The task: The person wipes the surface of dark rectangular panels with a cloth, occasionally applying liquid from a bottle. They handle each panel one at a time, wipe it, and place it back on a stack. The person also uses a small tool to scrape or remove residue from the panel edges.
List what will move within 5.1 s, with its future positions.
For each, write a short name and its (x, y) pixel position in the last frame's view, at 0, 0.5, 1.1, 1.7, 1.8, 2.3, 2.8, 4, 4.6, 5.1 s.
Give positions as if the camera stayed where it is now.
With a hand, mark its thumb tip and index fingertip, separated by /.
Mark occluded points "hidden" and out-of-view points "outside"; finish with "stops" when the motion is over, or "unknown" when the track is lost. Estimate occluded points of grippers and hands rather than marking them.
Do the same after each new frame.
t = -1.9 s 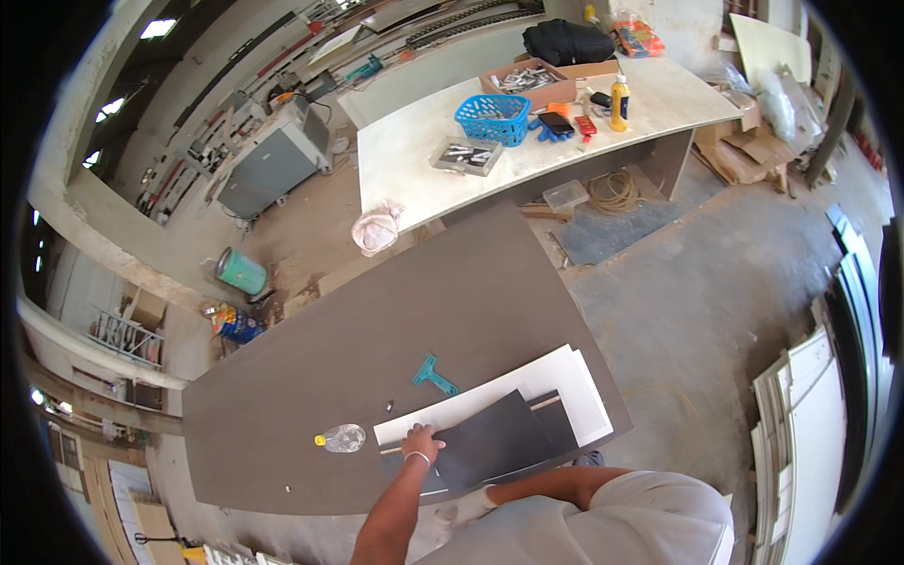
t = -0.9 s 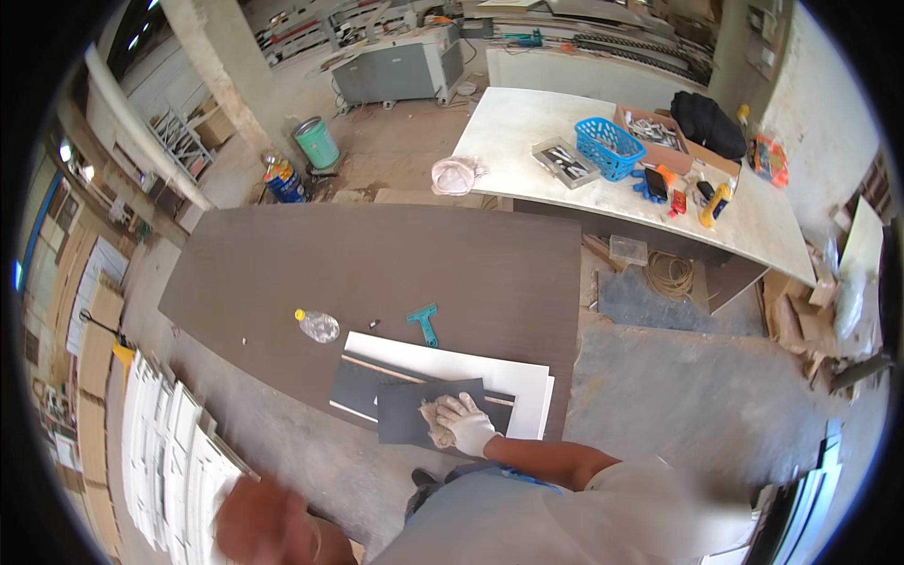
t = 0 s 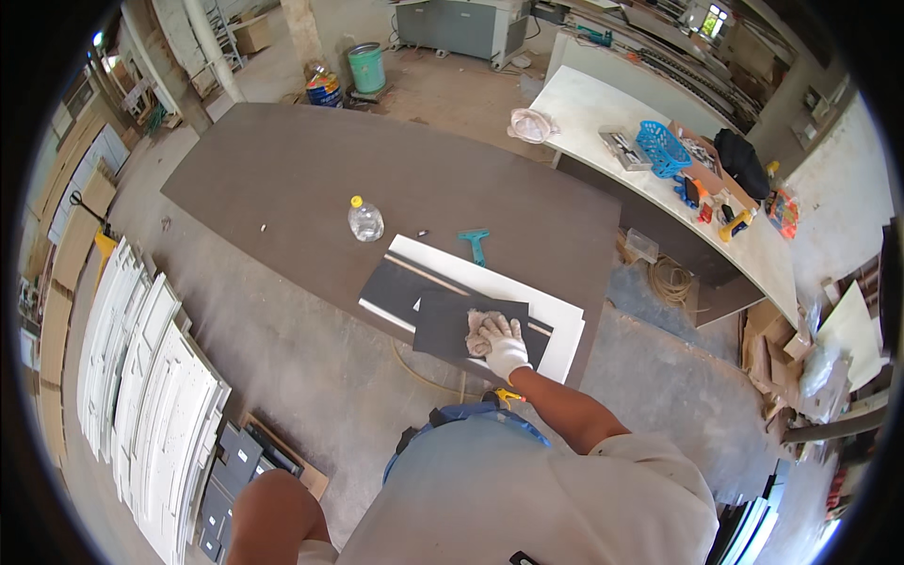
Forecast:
short dark grey panel: (459, 326) (459, 326) (459, 326) (459, 326) (459, 326) (459, 326) (459, 326) (493, 331) (478, 334) (478, 337)
pale wiping cloth: (482, 332) (495, 321) (500, 319) (496, 316) (495, 318) (493, 318) (493, 321) (438, 305) (398, 332) (565, 318)
right hand: (484, 346)/(480, 329) (495, 336)/(493, 318) (502, 333)/(502, 309) (497, 335)/(497, 311) (496, 335)/(497, 311) (494, 336)/(495, 312) (497, 336)/(496, 313) (441, 317)/(440, 299) (416, 334)/(408, 330) (587, 314)/(571, 312)

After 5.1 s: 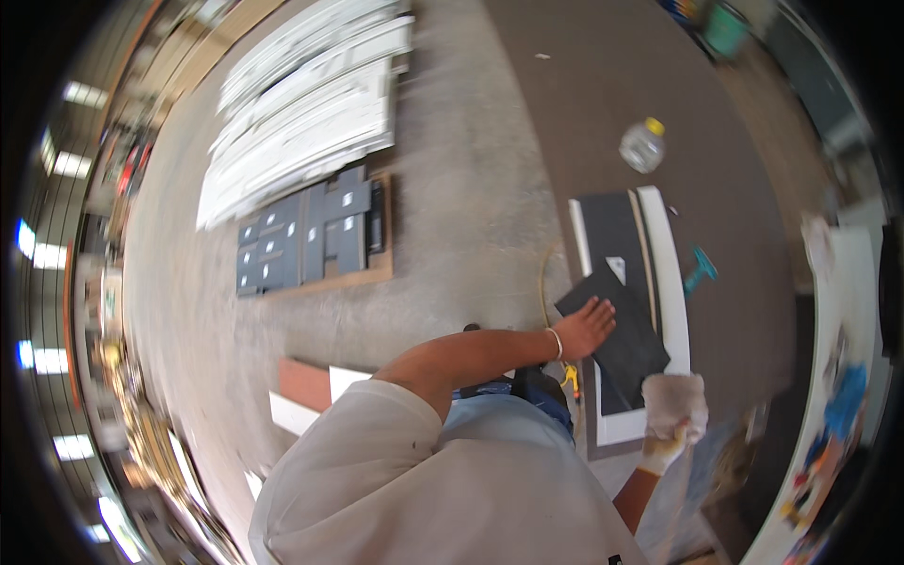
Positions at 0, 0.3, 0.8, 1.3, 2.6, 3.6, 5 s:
short dark grey panel: (620, 342) (515, 295) (365, 270) (361, 246) (344, 236) (343, 234) hidden
pale wiping cloth: (674, 404) (689, 307) (476, 265) (440, 257) (398, 210) (369, 241) (516, 410)
left hand: (591, 337)/(610, 318) (491, 316)/(499, 298) (377, 285)/(378, 287) (373, 260)/(379, 266) (391, 243)/(374, 233) (407, 260)/(404, 252) (577, 240)/(584, 220)
right hand: (686, 424)/(682, 406) (703, 335)/(696, 309) (485, 255)/(484, 256) (441, 245)/(448, 251) (396, 210)/(403, 210) (370, 239)/(374, 242) (509, 415)/(524, 403)

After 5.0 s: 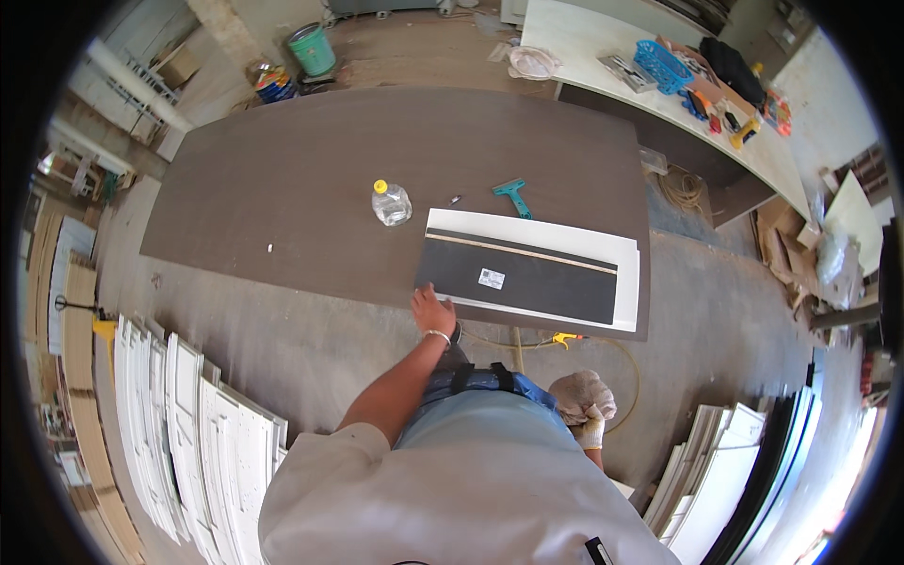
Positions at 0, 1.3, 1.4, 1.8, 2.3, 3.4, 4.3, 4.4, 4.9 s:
long dark grey panel: (517, 278) (530, 296) (530, 295) (531, 298) (522, 295) (528, 286) (522, 280) stops
pale wiping cloth: (582, 398) (549, 420) (546, 421) (540, 441) (542, 445) (551, 453) (551, 503) (554, 508) (573, 475)
left hand: (448, 299)/(433, 286) (447, 329)/(444, 341) (445, 331)/(443, 342) (442, 331)/(442, 344) (427, 309)/(430, 325) (468, 292)/(478, 313) (612, 339)/(622, 314) (623, 382)/(647, 369) (533, 318)/(552, 297)
right hand: (585, 406)/(577, 390) (547, 430)/(549, 425) (546, 432)/(548, 426) (539, 448)/(548, 444) (541, 453)/(551, 446) (549, 460)/(551, 458) (549, 509)/(565, 503) (550, 516)/(569, 509) (575, 482)/(578, 473)

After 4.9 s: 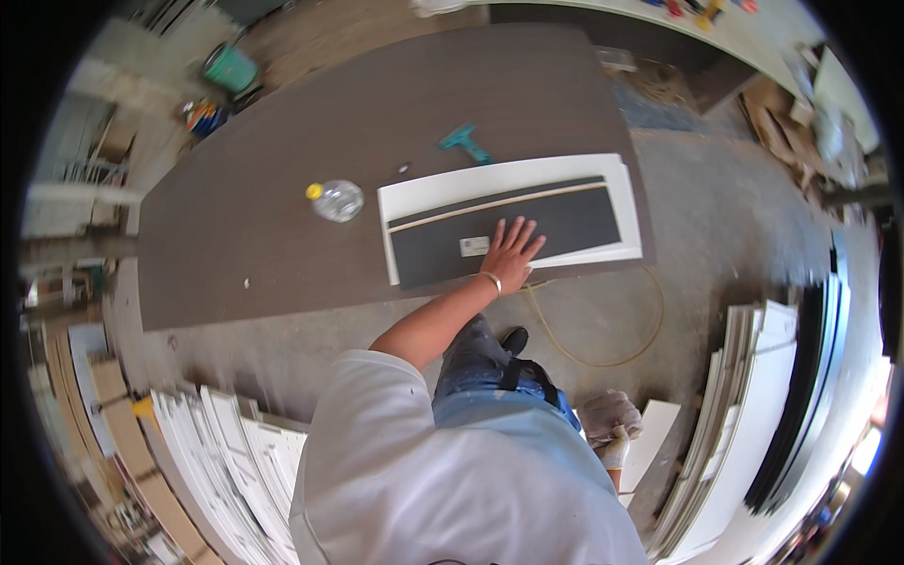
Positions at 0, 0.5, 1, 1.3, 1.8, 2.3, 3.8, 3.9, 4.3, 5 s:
pale wiping cloth: (610, 418) (598, 299) (459, 218) (424, 215) (394, 207) (365, 227) (588, 247) (598, 234) (603, 220) (612, 244)
clear bottle with yellow cap: (336, 201) (336, 201) (339, 198) (322, 190) (295, 195) (321, 222) stops
left hand: (526, 269)/(541, 241) (459, 268)/(460, 242) (355, 213)/(345, 192) (335, 203)/(338, 188) (325, 204)/(330, 190) (337, 237)/(325, 221) (468, 218)/(460, 192) stops
right hand: (613, 427)/(616, 414) (608, 326)/(606, 309) (478, 218)/(477, 206) (429, 217)/(434, 202) (396, 193)/(400, 190) (387, 202)/(377, 208) (580, 247)/(595, 229) (585, 243)/(599, 225) (593, 232)/(608, 215) (599, 244)/(614, 227)

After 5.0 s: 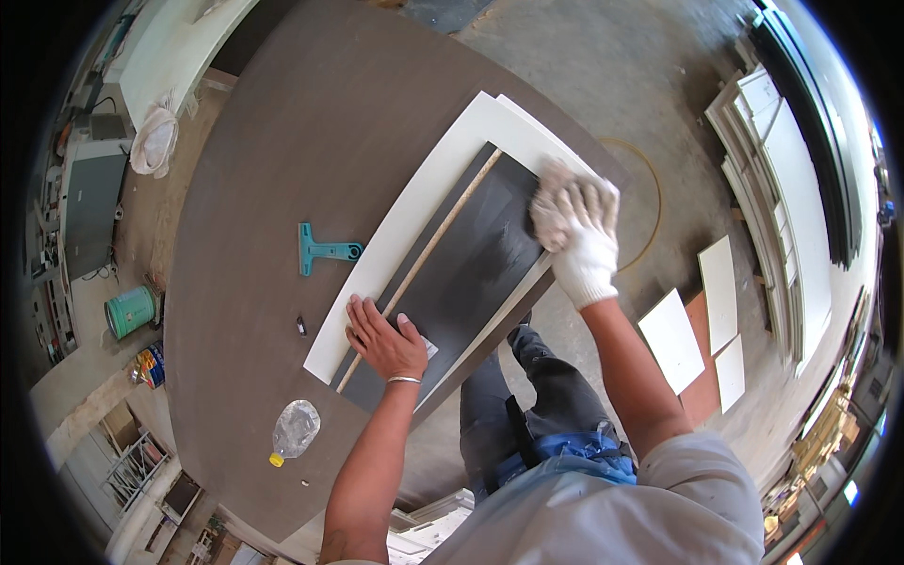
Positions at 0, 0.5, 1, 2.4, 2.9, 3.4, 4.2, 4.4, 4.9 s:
pale wiping cloth: (565, 203) (563, 223) (544, 229) (476, 170) (418, 270) (364, 357) (382, 386) (370, 382) (375, 394)
left hand: (401, 314)/(366, 296) (395, 314)/(362, 297) (392, 316)/(360, 298) (411, 314)/(374, 295) (410, 345)/(363, 326) (473, 367)/(447, 347) (483, 340)/(453, 327) (476, 342)/(445, 331) (484, 339)/(458, 326)
right hand: (550, 218)/(551, 180) (557, 251)/(568, 216) (515, 284)/(511, 250) (464, 211)/(447, 183) (435, 274)/(401, 257) (389, 360)/(365, 354) (410, 381)/(391, 394) (408, 387)/(394, 400) (389, 396)/(376, 401)

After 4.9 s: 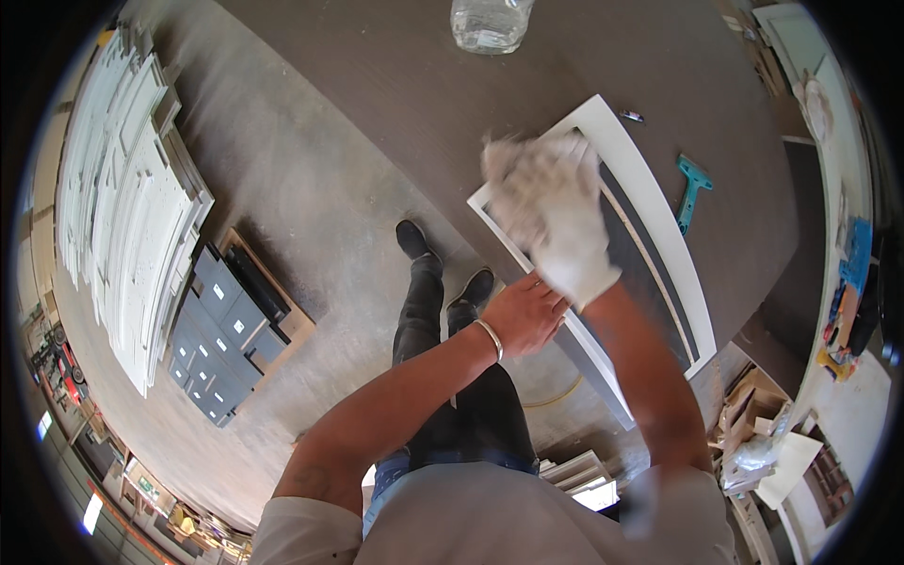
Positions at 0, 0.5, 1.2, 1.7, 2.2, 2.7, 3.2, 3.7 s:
long dark grey panel: (621, 260) (621, 260) (621, 260) (621, 260) (621, 260) (616, 323) (658, 333) (652, 340)
pale wiping cloth: (531, 181) (553, 178) (486, 235) (475, 206) (647, 400) (460, 371) (472, 396) (564, 286)
left hand: (557, 323)/(571, 295) (552, 324)/(569, 289) (592, 177)/(619, 157) (585, 170)/(612, 164) (582, 164)/(611, 160) (536, 304)/(592, 293) (661, 234)/(654, 210) (592, 229)/(631, 214)
right hand: (529, 204)/(510, 171) (578, 253)/(576, 222) (454, 255)/(479, 220) (438, 237)/(461, 200) (631, 395)/(655, 390) (465, 382)/(471, 382) (463, 402)/(471, 403) (547, 302)/(583, 281)

